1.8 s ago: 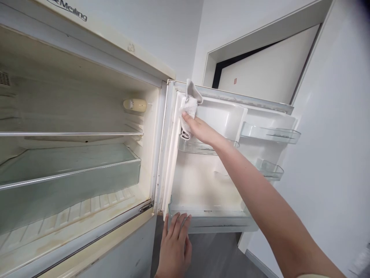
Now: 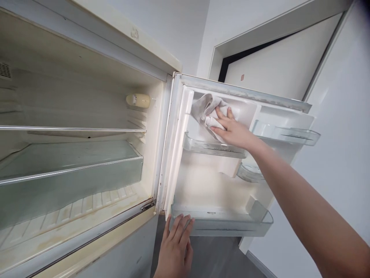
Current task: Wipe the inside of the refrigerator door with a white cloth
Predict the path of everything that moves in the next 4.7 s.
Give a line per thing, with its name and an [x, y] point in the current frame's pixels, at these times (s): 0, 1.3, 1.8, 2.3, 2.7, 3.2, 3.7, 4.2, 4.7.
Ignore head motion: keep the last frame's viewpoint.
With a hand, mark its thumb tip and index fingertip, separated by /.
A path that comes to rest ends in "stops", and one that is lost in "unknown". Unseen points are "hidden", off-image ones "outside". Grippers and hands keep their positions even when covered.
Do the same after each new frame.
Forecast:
white cloth: [210, 114] [232, 121] [260, 93] [246, 117] [217, 142] [199, 137] [228, 140] [196, 143] [224, 148]
right hand: [212, 127]/[207, 118] [245, 108]/[235, 110] [252, 117]/[239, 104] [236, 129]/[239, 135] [217, 134]/[221, 144] [201, 135]/[213, 143] [246, 150]/[243, 138] [187, 153]/[178, 139] [222, 166]/[213, 151]

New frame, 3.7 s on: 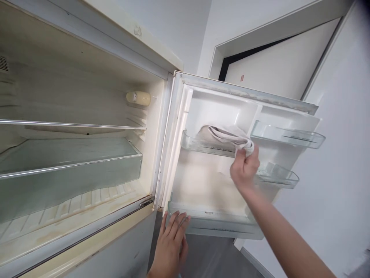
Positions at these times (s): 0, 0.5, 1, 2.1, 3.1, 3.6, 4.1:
white cloth: [227, 139] [195, 142] [223, 147] [201, 138] [223, 156] [201, 158] [230, 165]
right hand: [244, 149]/[242, 138] [187, 152]/[179, 138] [220, 164]/[212, 150] [197, 150]/[188, 134] [233, 177]/[215, 163] [203, 163]/[188, 157] [227, 175]/[216, 162]

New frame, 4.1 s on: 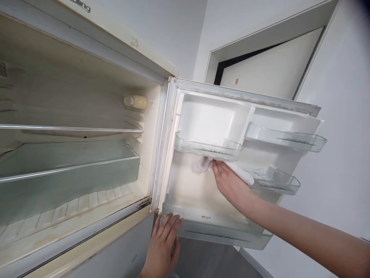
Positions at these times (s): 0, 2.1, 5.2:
white cloth: [225, 167] [297, 137] [319, 99]
right hand: [222, 176]/[211, 164] [299, 127]/[294, 135] [340, 89]/[324, 90]

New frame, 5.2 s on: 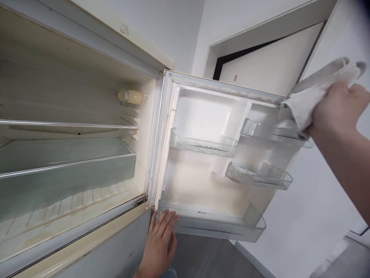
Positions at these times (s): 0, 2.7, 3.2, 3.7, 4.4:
white cloth: [315, 94] [271, 116] [291, 121] [312, 126] [313, 125]
right hand: [337, 84]/[320, 86] [264, 125]/[263, 130] unknown

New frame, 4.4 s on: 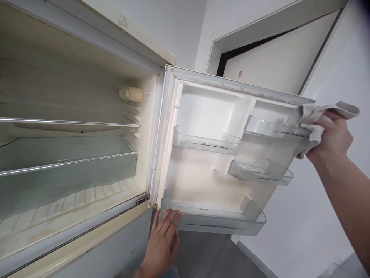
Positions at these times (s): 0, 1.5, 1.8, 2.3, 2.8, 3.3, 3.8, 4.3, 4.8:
white cloth: [319, 122] [315, 129] [270, 122] [313, 133] [288, 134] [263, 134] [284, 135] [289, 134] [259, 135]
right hand: [311, 121]/[319, 107] [296, 131]/[314, 119] [248, 132]/[248, 128] [285, 144]/[295, 132] unknown

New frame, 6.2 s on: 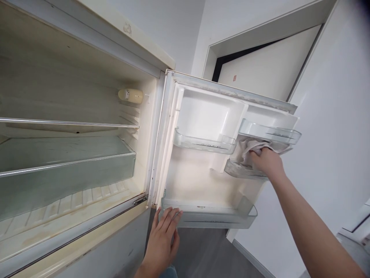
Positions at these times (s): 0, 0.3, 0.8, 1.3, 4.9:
white cloth: [256, 152] [257, 151] [250, 151] [249, 148] [305, 165]
right hand: [252, 152]/[258, 152] [234, 149]/[243, 146] [232, 153]/[230, 154] [230, 150]/[231, 145] [302, 169]/[294, 168]

